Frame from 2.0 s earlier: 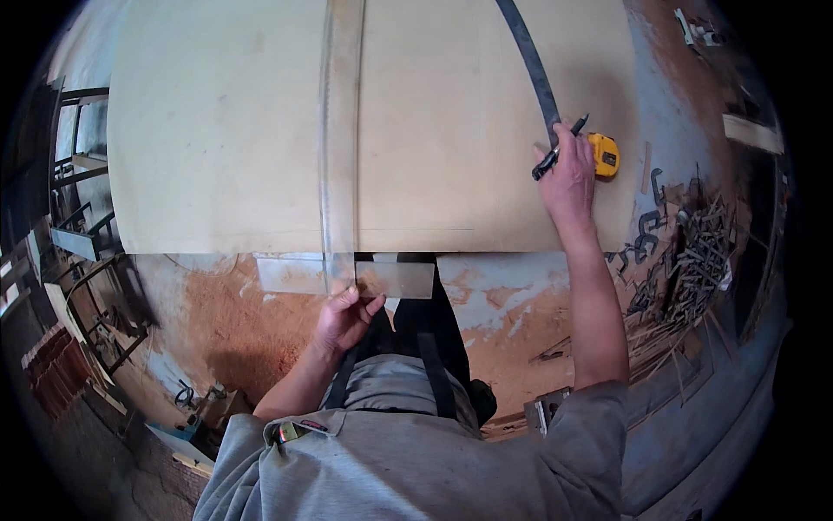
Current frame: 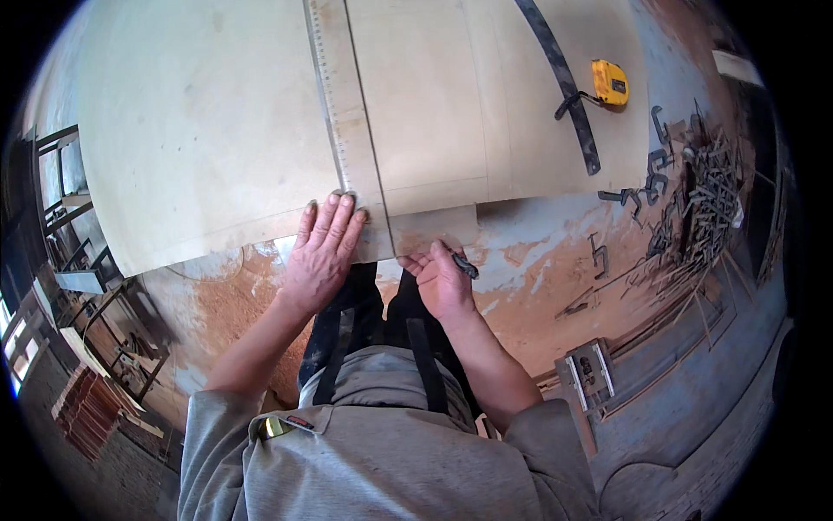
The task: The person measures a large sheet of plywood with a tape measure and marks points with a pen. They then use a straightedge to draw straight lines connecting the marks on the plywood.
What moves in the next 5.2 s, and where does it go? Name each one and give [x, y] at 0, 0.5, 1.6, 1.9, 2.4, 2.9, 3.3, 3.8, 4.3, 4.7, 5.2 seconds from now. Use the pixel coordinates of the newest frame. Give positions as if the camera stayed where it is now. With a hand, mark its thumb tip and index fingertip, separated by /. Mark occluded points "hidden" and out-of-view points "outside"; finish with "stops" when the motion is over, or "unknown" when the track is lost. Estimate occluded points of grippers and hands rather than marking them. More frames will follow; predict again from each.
clear plastic T-square: [351, 137] [373, 131] [375, 131] [374, 131] [373, 129] [373, 128] [372, 128] [373, 127] stops
black pen: [461, 262] [477, 262] [457, 263] [458, 260] [459, 258] [459, 258] [459, 257] [473, 277] [456, 211] [447, 213] [434, 119]
left hand: [345, 246]/[360, 209] [365, 246]/[382, 208] stops
right hand: [438, 241]/[429, 231] [457, 236]/[447, 231] [433, 239]/[425, 221] [435, 239]/[426, 215] [437, 238]/[426, 213] [437, 238]/[424, 211] [435, 238]/[426, 217] [466, 265]/[453, 252] [436, 200]/[446, 193] [427, 206]/[439, 199] [412, 117]/[425, 101]

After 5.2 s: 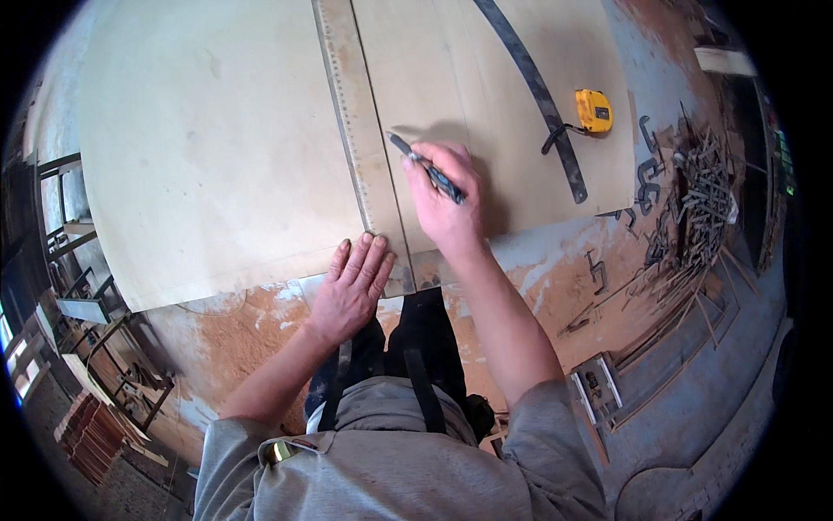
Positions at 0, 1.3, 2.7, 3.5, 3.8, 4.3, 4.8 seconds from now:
black pen: [427, 168] [503, 291] [447, 290] [462, 309] [477, 277] [431, 257] [417, 195]
right hand: [407, 167]/[418, 152] [487, 286]/[480, 280] [426, 275]/[410, 264] [451, 299]/[440, 289] [462, 274]/[458, 261] [412, 255]/[421, 242] [399, 196]/[408, 182]

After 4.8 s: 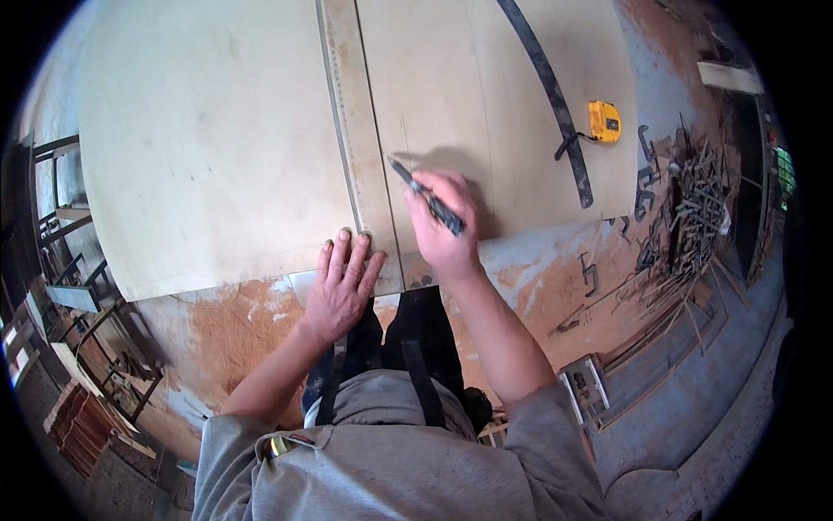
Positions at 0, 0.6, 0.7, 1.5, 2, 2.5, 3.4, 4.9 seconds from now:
clear plastic T-square: hidden [364, 168] [365, 168] [279, 151] [242, 70] outside outside outside
black pen: [427, 195] [417, 194] [425, 237] [618, 182] [614, 132] [641, 149] [382, 322] [472, 265]
yellow tape measure: [604, 122] [604, 122] [604, 122] [604, 122] [602, 119] [626, 138] [317, 321] [380, 59]
right hand: [409, 195]/[418, 182] [401, 194]/[408, 180] [410, 234]/[415, 220] [596, 172]/[610, 159] [591, 123]/[610, 114] [620, 140]/[638, 133] [354, 341]/[350, 317] [455, 249]/[460, 248]

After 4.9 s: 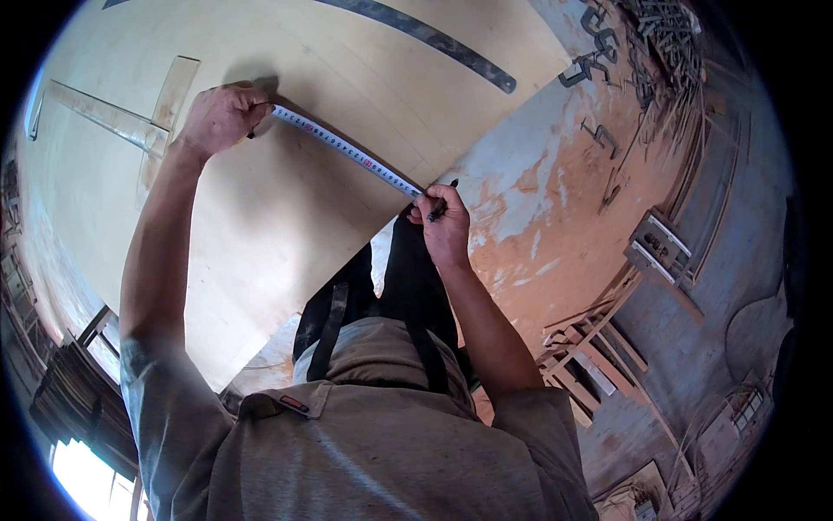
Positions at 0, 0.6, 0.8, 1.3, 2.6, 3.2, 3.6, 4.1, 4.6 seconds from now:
black pen: [444, 201] [446, 202] [448, 203] [470, 176] [413, 129] [484, 193] [431, 230] [414, 240] [436, 208]
yellow tape measure: [250, 107] [276, 77] [283, 75] [289, 73] [291, 72] [292, 76] [264, 110] [254, 120] [256, 118]
left hand: [262, 107]/[259, 109] [291, 79]/[285, 82] [295, 78]/[286, 81] [301, 76]/[285, 76] [300, 73]/[284, 75] [295, 76]/[285, 80] [267, 113]/[256, 114] [257, 125]/[240, 125] [258, 123]/[241, 125]
right hand: [420, 196]/[424, 193] [422, 197]/[430, 192] [423, 196]/[431, 192] [467, 165]/[458, 155] [386, 113]/[383, 121] [461, 173]/[468, 164] [409, 218]/[417, 210] [391, 229]/[400, 218] [421, 194]/[410, 179]

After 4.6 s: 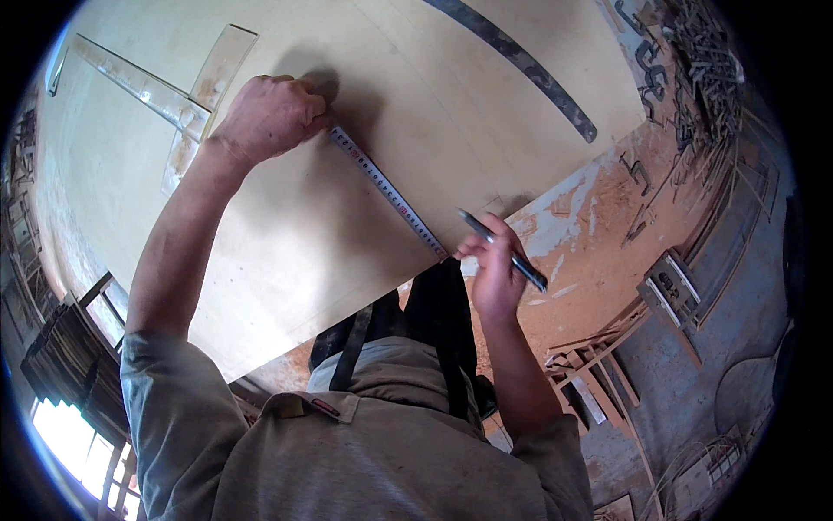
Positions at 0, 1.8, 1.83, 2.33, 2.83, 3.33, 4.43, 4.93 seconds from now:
black pen: [502, 250] [440, 201] stops
right hand: [490, 233]/[480, 214] [404, 188]/[410, 183] stops

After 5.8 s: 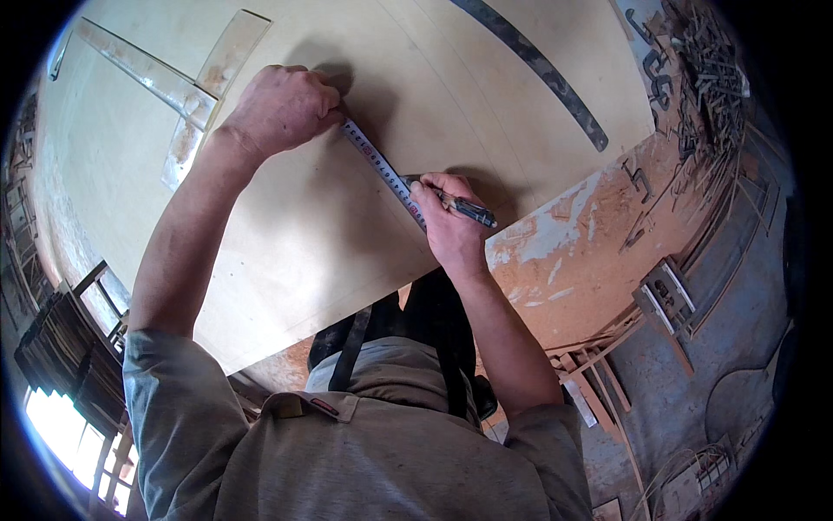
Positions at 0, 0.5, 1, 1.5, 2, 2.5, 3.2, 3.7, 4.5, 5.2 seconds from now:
black pen: [452, 201] [450, 201] [455, 200] [460, 201] [476, 235] [479, 228] [473, 225] [470, 222] stops
right hand: [415, 186]/[422, 182] [415, 186]/[422, 181] [421, 182]/[422, 181] [435, 181]/[430, 180] [454, 213]/[451, 212] [459, 204]/[450, 206] [452, 202]/[446, 206] [444, 200]/[441, 198] stops

